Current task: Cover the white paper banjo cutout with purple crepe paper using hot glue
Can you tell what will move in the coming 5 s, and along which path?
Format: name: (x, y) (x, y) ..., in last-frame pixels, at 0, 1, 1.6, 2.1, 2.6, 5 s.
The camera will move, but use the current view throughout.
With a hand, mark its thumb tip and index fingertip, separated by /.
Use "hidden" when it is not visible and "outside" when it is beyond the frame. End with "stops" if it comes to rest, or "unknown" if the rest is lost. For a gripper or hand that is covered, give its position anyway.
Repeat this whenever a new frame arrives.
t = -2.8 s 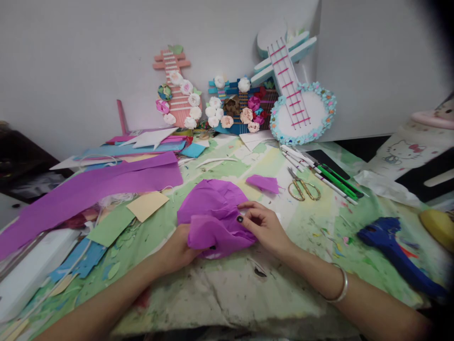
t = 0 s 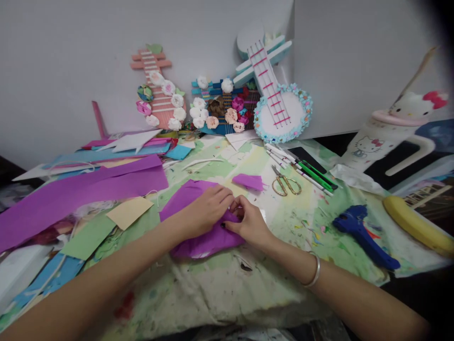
white banjo cutout wrapped in purple crepe paper: (202, 223) (207, 222) (207, 222) (205, 223) (209, 218) (217, 216)
blue hot glue gun: (362, 233) (355, 227) (398, 225) (299, 182) (247, 193) hidden
left hand: (217, 209)/(230, 207) (217, 219)/(209, 217) (221, 225)/(218, 223) (220, 228)/(215, 227) (218, 222)/(218, 226) (219, 216)/(214, 224)
right hand: (226, 224)/(234, 212) (347, 234)/(363, 230) (389, 238)/(401, 231) (290, 196)/(284, 202) (248, 208)/(254, 214) unknown

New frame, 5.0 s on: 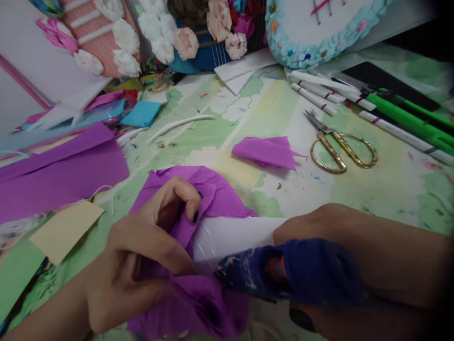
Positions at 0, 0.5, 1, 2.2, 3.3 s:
white banjo cutout wrapped in purple crepe paper: (193, 260) (193, 253) (190, 253) (187, 250) (175, 293)
blue hot glue gun: hidden (312, 218) (311, 206) (301, 178) (298, 203)
left hand: (192, 276)/(190, 278) (215, 237)/(208, 213) (209, 233)/(223, 231) (195, 197)/(184, 170) (194, 199)/(185, 204)

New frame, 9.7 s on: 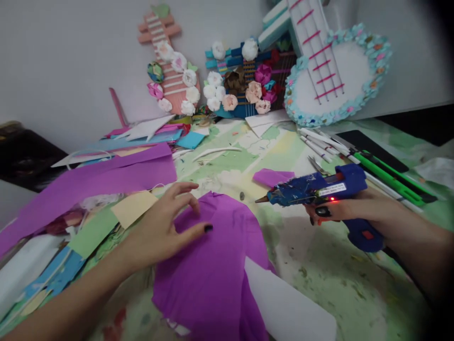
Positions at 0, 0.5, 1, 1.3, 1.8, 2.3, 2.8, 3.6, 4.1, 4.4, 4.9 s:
white banjo cutout wrapped in purple crepe paper: (214, 267) (219, 266) (221, 262) (223, 260) (223, 256) (224, 257) (224, 251) (228, 249) (223, 264) (220, 265) (218, 267)
blue hot glue gun: (326, 191) (322, 190) (315, 187) (323, 176) (292, 204) (292, 206) (292, 203) (295, 198) (298, 233) (283, 236) (278, 236)
left hand: (205, 220)/(198, 215) (229, 213)/(229, 191) (241, 205)/(245, 202) (246, 200)/(239, 204) (238, 189)/(243, 194) (241, 190)/(235, 195) (240, 182)/(233, 192) (236, 194)/(240, 189) (238, 199)/(238, 198) (236, 194)/(227, 204) (237, 193)/(223, 204)
right hand: (315, 207)/(314, 209) (311, 203)/(308, 207) (306, 198)/(299, 197) (307, 192)/(302, 187) (262, 225)/(269, 209) (265, 227)/(271, 213) (266, 227)/(274, 213) (270, 218)/(275, 207) (274, 240)/(287, 241) (266, 243)/(274, 242) (266, 240)/(275, 244)

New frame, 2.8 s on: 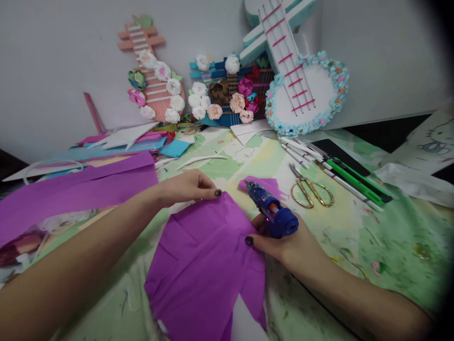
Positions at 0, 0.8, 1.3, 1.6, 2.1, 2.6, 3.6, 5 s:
white banjo cutout wrapped in purple crepe paper: (208, 266) (213, 264) (207, 281) (203, 283) (201, 285) (200, 282) (205, 278) (209, 288)
blue hot glue gun: (274, 211) (276, 206) (278, 242) (264, 246) (260, 247) (273, 243) (296, 240) (274, 246)
left hand: (224, 192)/(218, 202) (220, 204)/(225, 199) (222, 210)/(223, 209) (220, 205)/(211, 215) (221, 204)/(207, 216) (217, 201)/(207, 215) (216, 226)/(228, 214) (217, 232)/(231, 218)
right hand: (250, 237)/(257, 221) (254, 228)/(258, 216) (256, 251)/(269, 251) (249, 254)/(256, 254) (249, 252)/(257, 256) (259, 251)/(276, 257) (270, 251)/(294, 257) (271, 255)/(280, 263)

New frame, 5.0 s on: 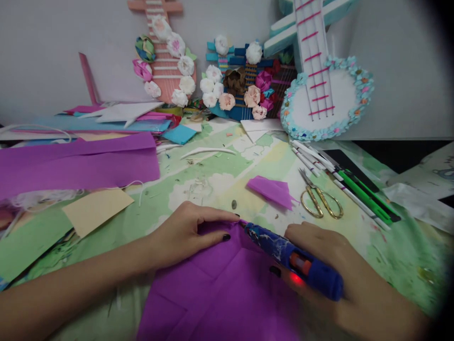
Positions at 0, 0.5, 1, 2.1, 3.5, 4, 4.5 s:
white banjo cutout wrapped in purple crepe paper: (216, 296) (218, 293) (219, 297) (219, 298) (219, 293) (219, 294) (218, 315)
blue hot glue gun: (294, 259) (300, 269) (280, 267) (306, 270) (312, 250) hidden hidden
left hand: (227, 234)/(242, 220) (219, 240)/(238, 232) (222, 236)/(233, 223) (220, 238)/(230, 230) (220, 239)/(240, 231) (221, 230)/(229, 204) (224, 230)/(220, 235)
right hand: (290, 268)/(302, 279) (290, 276)/(300, 282) (274, 274)/(279, 278) (291, 277)/(300, 281) (295, 262)/(299, 256) unknown

